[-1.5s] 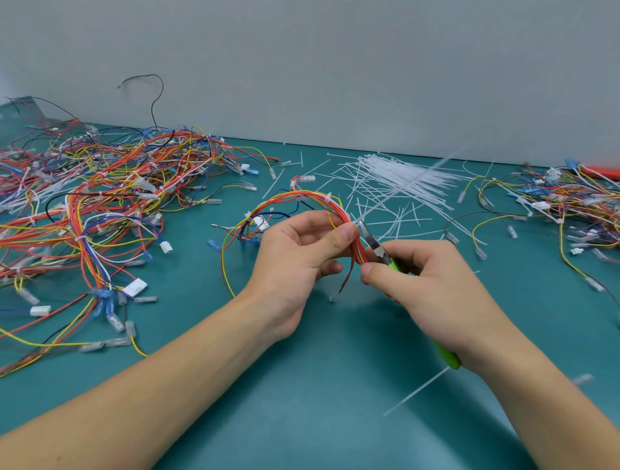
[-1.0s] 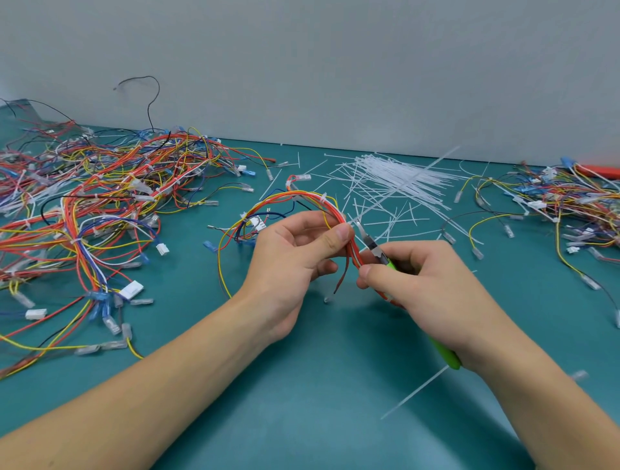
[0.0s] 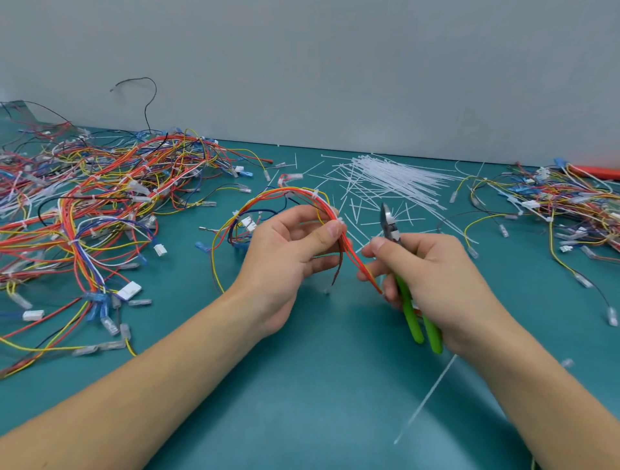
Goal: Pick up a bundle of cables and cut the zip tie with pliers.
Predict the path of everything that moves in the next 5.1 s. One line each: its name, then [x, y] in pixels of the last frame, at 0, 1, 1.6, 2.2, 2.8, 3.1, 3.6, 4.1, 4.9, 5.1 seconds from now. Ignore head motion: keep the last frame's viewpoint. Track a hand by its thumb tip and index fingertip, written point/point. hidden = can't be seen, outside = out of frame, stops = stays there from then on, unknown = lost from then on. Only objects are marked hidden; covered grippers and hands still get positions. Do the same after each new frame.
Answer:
green-handled cutting pliers: [403, 269] [410, 267] [424, 258] [430, 260] [377, 255] [375, 256] [402, 239] [389, 267] [424, 230] [414, 243]
red and yellow cable bundle: [315, 197] [303, 179] [313, 177] [296, 168] [291, 166] [295, 167] [304, 173] [276, 168] [288, 161] [292, 161]
left hand: [340, 229]/[338, 220] [326, 200]/[332, 200] [362, 250]/[360, 246] [338, 226]/[335, 222] [333, 223]/[333, 217] [337, 230]/[336, 229] [341, 233]/[340, 231] [310, 213]/[308, 213] [328, 211]/[329, 224] [372, 251]/[372, 248]
right hand: [372, 241]/[364, 258] [359, 264]/[377, 259] [388, 238]/[394, 232] [407, 243]/[405, 240] [363, 256]/[342, 249] [363, 251]/[344, 256] [384, 229]/[370, 232] [369, 290]/[361, 267] [390, 225]/[392, 223] [392, 222]/[378, 234]

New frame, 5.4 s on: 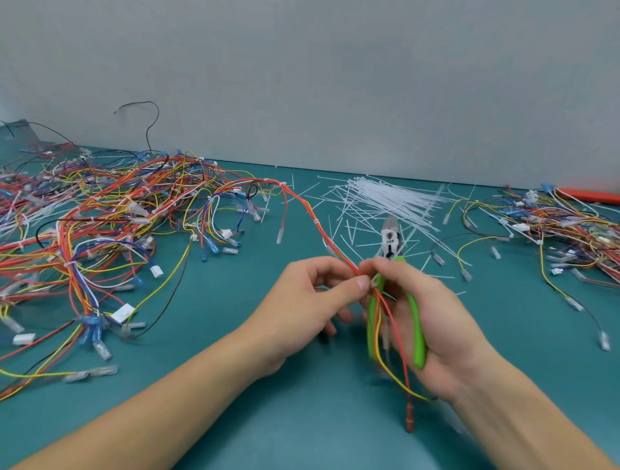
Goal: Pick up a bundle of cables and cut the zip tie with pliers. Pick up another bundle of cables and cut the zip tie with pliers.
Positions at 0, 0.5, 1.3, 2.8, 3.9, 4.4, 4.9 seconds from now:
green-handled cutting pliers: [393, 283] [396, 276] [373, 284] [371, 296] [412, 282] [413, 279] [415, 276]
red and yellow cable bundle: [289, 190] [291, 184] [279, 182] [291, 186] [282, 181] [191, 45] [122, 180]
left hand: [366, 281]/[365, 287] [355, 279]/[361, 264] [319, 250]/[317, 237] [327, 264]/[330, 245] [290, 250]/[272, 279] outside [62, 198]/[45, 215]
right hand: [371, 263]/[357, 273] [368, 252]/[368, 271] [347, 283]/[361, 294] [345, 289]/[372, 314] [393, 264]/[378, 277] [400, 271]/[380, 281] [400, 264]/[379, 275]

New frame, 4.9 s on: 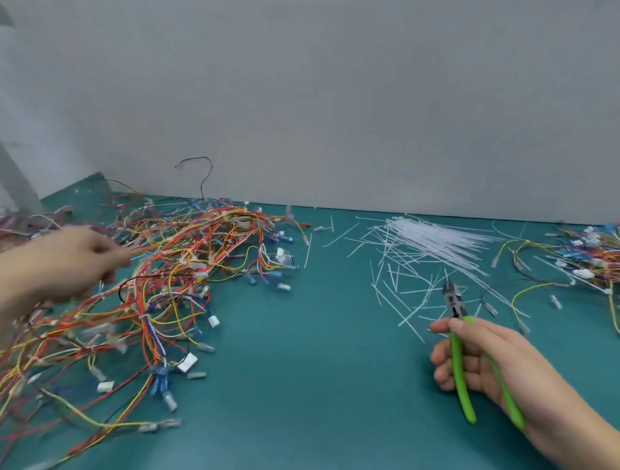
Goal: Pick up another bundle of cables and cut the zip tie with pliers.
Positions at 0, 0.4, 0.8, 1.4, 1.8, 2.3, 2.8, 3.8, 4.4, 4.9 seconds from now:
green-handled cutting pliers: [472, 344] [469, 345] [473, 344] [434, 398] [445, 405] stops
red and yellow cable bundle: [184, 235] [155, 217] [354, 165] [468, 186] [508, 250] [521, 260] [524, 238] [522, 254] [517, 255] [487, 251]
left hand: [137, 255]/[123, 270] [110, 230]/[108, 247] [313, 118]/[334, 136] [407, 121]/[431, 127] [418, 216]/[456, 211] [480, 467]/[528, 465] [387, 377]/[393, 376] [391, 264]/[406, 220] [348, 261]/[358, 240] [400, 301]/[426, 312]
right hand: [454, 327]/[429, 332] [454, 328]/[430, 333] [446, 325]/[432, 333] [410, 411]/[403, 368] [469, 266]/[419, 297] [425, 188]/[411, 202] [469, 192]/[470, 155] [477, 202]/[489, 165] [473, 200]/[484, 165] [458, 192]/[466, 180]

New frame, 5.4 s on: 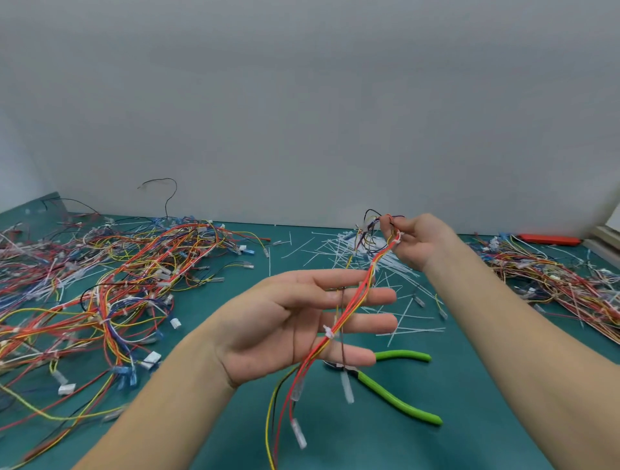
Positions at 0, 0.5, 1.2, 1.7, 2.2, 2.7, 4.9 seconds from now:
red and yellow cable bundle: [385, 249] [395, 242] [230, 219] [210, 271] [225, 265] stops
left hand: [344, 308]/[382, 289] [322, 300]/[335, 300] [105, 248]/[121, 237] [105, 304]/[106, 285] [247, 289]/[244, 272] [300, 328]/[306, 326] [343, 321]/[368, 306]
right hand: [388, 224]/[388, 217] [400, 216]/[406, 192] [248, 197]/[254, 179] [313, 253]/[307, 258] [555, 264]/[541, 262] [575, 278]/[582, 279] [375, 181]/[368, 173]

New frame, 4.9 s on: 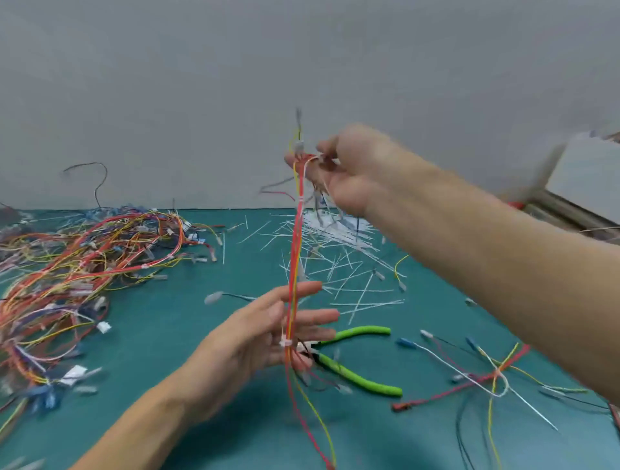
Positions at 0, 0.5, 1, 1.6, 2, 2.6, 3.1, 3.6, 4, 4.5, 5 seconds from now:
green-handled cutting pliers: [341, 356] [341, 356] [337, 351] [406, 299] [490, 298] [361, 267] [321, 293] [325, 296] [327, 298] [321, 308] [294, 320]
red, yellow and white cable bundle: [299, 205] [244, 245] [223, 240] [216, 251] [210, 277] [227, 243] [241, 245] [237, 259] [235, 261] [204, 250] [215, 236]
left hand: [290, 308]/[321, 288] [230, 268]/[254, 287] [204, 259]/[235, 279] [192, 270]/[187, 312] [197, 338]/[156, 363] [245, 298]/[239, 301] [285, 286]/[292, 295] [294, 318]/[292, 304] [285, 313]/[284, 301] [233, 280]/[232, 269] [242, 275]/[235, 266]
right hand: [323, 153]/[316, 145] [277, 237]/[266, 225] [317, 387]/[317, 334] [402, 280]/[374, 289] [493, 294]/[447, 300] [358, 243]/[322, 261] [303, 304]/[295, 281] [291, 305]/[302, 282] [292, 298]/[302, 283] [304, 312]/[289, 306] [278, 336]/[270, 317]

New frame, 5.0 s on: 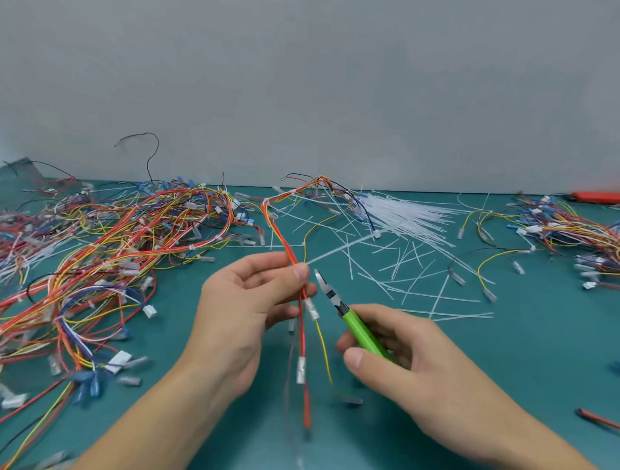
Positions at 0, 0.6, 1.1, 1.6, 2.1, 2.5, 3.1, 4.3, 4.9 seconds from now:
green-handled cutting pliers: [362, 331] [367, 338] [369, 338] [372, 338] [399, 305] [406, 311] [397, 308] [376, 346] [375, 345]
red, yellow and white cable bundle: [272, 221] [294, 223] [290, 224] [291, 228] [330, 258] [323, 271] [327, 271] stops
left hand: [304, 272]/[291, 257] [317, 284]/[319, 266] [319, 283]/[321, 269] [325, 293]/[324, 278] [370, 347]/[366, 352] [357, 332]/[351, 367] [320, 291]/[317, 306] [325, 289]/[335, 286] [327, 294]/[335, 292]
right hand: [350, 358]/[335, 327] [356, 336]/[332, 341] [358, 330]/[330, 330] [360, 326]/[336, 337] [376, 308]/[366, 292] [383, 321]/[376, 297] [375, 311]/[356, 295] [353, 329]/[338, 338] [348, 326]/[347, 351]

